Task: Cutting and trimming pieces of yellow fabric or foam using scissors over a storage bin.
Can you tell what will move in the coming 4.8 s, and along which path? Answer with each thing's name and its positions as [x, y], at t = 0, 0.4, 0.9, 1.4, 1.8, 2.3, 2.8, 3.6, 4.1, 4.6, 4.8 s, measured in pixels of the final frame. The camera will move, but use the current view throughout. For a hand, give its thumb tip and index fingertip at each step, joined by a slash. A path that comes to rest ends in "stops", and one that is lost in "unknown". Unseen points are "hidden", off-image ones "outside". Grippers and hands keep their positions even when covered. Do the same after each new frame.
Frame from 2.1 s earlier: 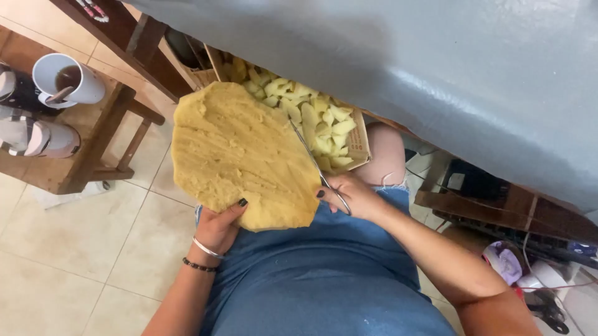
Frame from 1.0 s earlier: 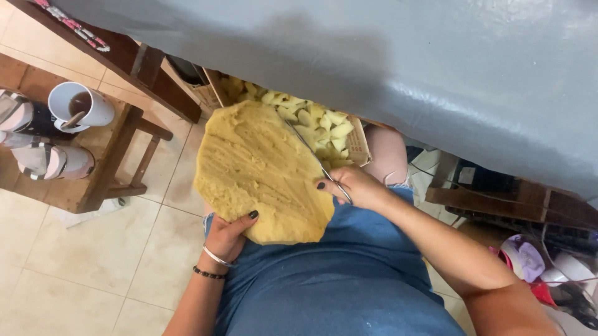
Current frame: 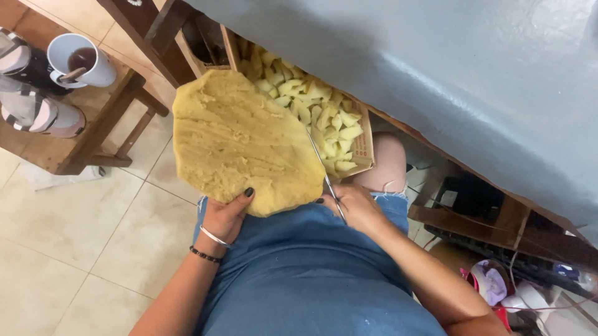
large yellow foam slab: [243, 146] [238, 144] [237, 144] [240, 157] [236, 168] [274, 171] [277, 174] [273, 185] stops
metal scissors: [326, 177] [340, 175] [324, 182] [347, 184] [360, 186] [381, 185] [364, 165] [343, 160] [354, 152] [341, 162] [340, 163]
left hand: [250, 194]/[239, 167] [246, 189]/[234, 163] [256, 194]/[239, 166] [228, 192]/[219, 166] [185, 170]/[202, 156] [261, 144]/[264, 95] [313, 138]/[310, 113] [309, 136]/[308, 124] [303, 136]/[299, 115] [308, 143]/[307, 119] [307, 140]/[305, 116]
right hand: [320, 198]/[334, 210] [337, 190]/[333, 198] [309, 196]/[322, 205] [342, 204]/[343, 212] [346, 211]/[351, 204] [372, 210]/[382, 204] [358, 192]/[370, 176] [337, 180]/[355, 180] [350, 172]/[356, 171] [330, 186]/[346, 175] [330, 183]/[342, 183]

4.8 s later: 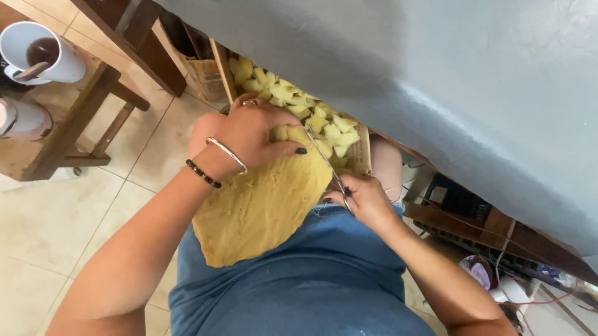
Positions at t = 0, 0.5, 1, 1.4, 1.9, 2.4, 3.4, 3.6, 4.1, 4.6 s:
metal scissors: [335, 174] [337, 171] [344, 180] [331, 168] [346, 167] [327, 187] [328, 183] [326, 178] [323, 179] [334, 203]
left hand: [299, 152]/[298, 126] [292, 147]/[291, 122] [303, 161]/[313, 122] [300, 150]/[281, 109] [301, 168]/[296, 128] [296, 159]/[291, 136] [288, 148]/[294, 133] [297, 157]/[300, 139] [299, 154]/[294, 117] [293, 162]/[287, 136]
right hand: [324, 195]/[337, 195] [331, 199]/[339, 202] [347, 215]/[349, 188] [329, 196]/[347, 191] [343, 191]/[351, 188] [320, 211]/[332, 200] [330, 220]/[341, 197] [318, 205]/[339, 191] [313, 199]/[323, 205] [328, 238]/[338, 213]

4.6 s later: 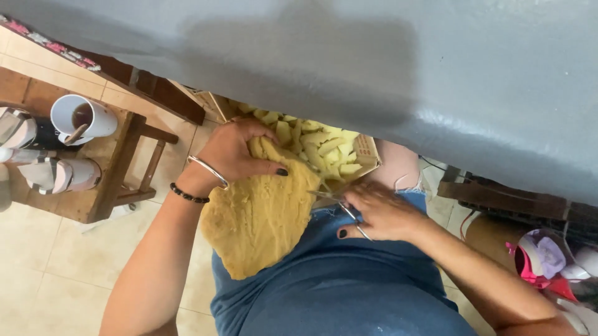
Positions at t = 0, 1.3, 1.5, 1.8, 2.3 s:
large yellow foam slab: [259, 207] [266, 197] [258, 194] [256, 175] [285, 162]
metal scissors: [340, 201] [323, 181] [331, 179] [360, 188] [410, 230]
left hand: [286, 170]/[278, 147] [284, 150]/[277, 139] [265, 141]/[260, 127] [200, 122]/[192, 110] [215, 151]/[221, 152]
right hand: [338, 237]/[348, 209] [320, 204]/[330, 210] [331, 204]/[344, 212] [357, 216]/[366, 219] [414, 268]/[425, 264]

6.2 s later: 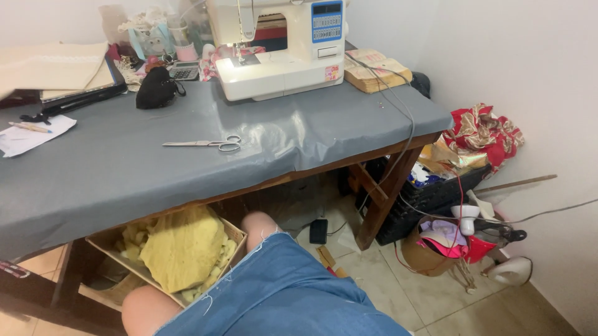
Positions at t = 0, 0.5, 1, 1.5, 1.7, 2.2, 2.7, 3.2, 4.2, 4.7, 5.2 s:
large yellow foam slab: [185, 246] [185, 246] [185, 246] [177, 254] [182, 254] [130, 292] [137, 300] [137, 295] [136, 294] [126, 294] [146, 298]
metal scissors: [207, 144] [207, 144] [207, 144] [205, 146] [210, 146] [236, 232] [213, 272] [202, 266] [206, 271] [213, 270] [209, 266]

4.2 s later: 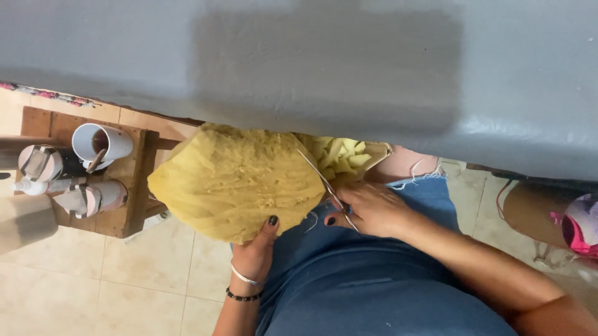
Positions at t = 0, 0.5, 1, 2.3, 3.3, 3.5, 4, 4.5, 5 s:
large yellow foam slab: [239, 182] [228, 180] [249, 187] [231, 175] [224, 185] [222, 185] [237, 185] stops
metal scissors: [329, 189] [334, 183] [337, 191] [335, 193] [339, 180] [341, 198] [328, 193] [332, 195] [330, 188]
left hand: [273, 221]/[254, 191] [266, 216]/[242, 187] [277, 234]/[259, 201] [269, 209]/[248, 186] [265, 221]/[241, 197] [263, 223]/[239, 198] [275, 224]/[254, 196] [274, 228]/[256, 199] [269, 231]/[248, 199]
right hand: [326, 222]/[339, 208] [333, 208]/[331, 212] [339, 222]/[347, 205] [337, 235]/[347, 197] [339, 205]/[352, 210] [344, 225]/[359, 222] [325, 217]/[337, 220] [332, 221]/[338, 229] [328, 213]/[341, 224]

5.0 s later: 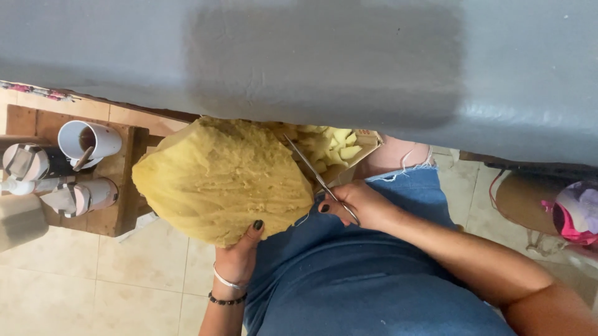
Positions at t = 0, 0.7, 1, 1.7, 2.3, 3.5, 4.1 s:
large yellow foam slab: [224, 179] [236, 189] [236, 186] [170, 218] [273, 153] [281, 162] [274, 161]
metal scissors: [320, 180] [317, 185] [317, 184] [358, 182] [369, 168] [333, 134] [343, 131]
left hand: [259, 225]/[237, 194] [262, 241]/[251, 207] [260, 236]/[247, 201] [185, 291]/[157, 278] [287, 192]/[289, 180] [301, 132]/[291, 107] [286, 121]/[256, 114]
right hand: [319, 205]/[331, 216] [315, 213]/[329, 208] [310, 207]/[335, 218] [361, 214]/[366, 215] [361, 196]/[364, 188] [325, 173]/[357, 139] [339, 152]/[363, 152]

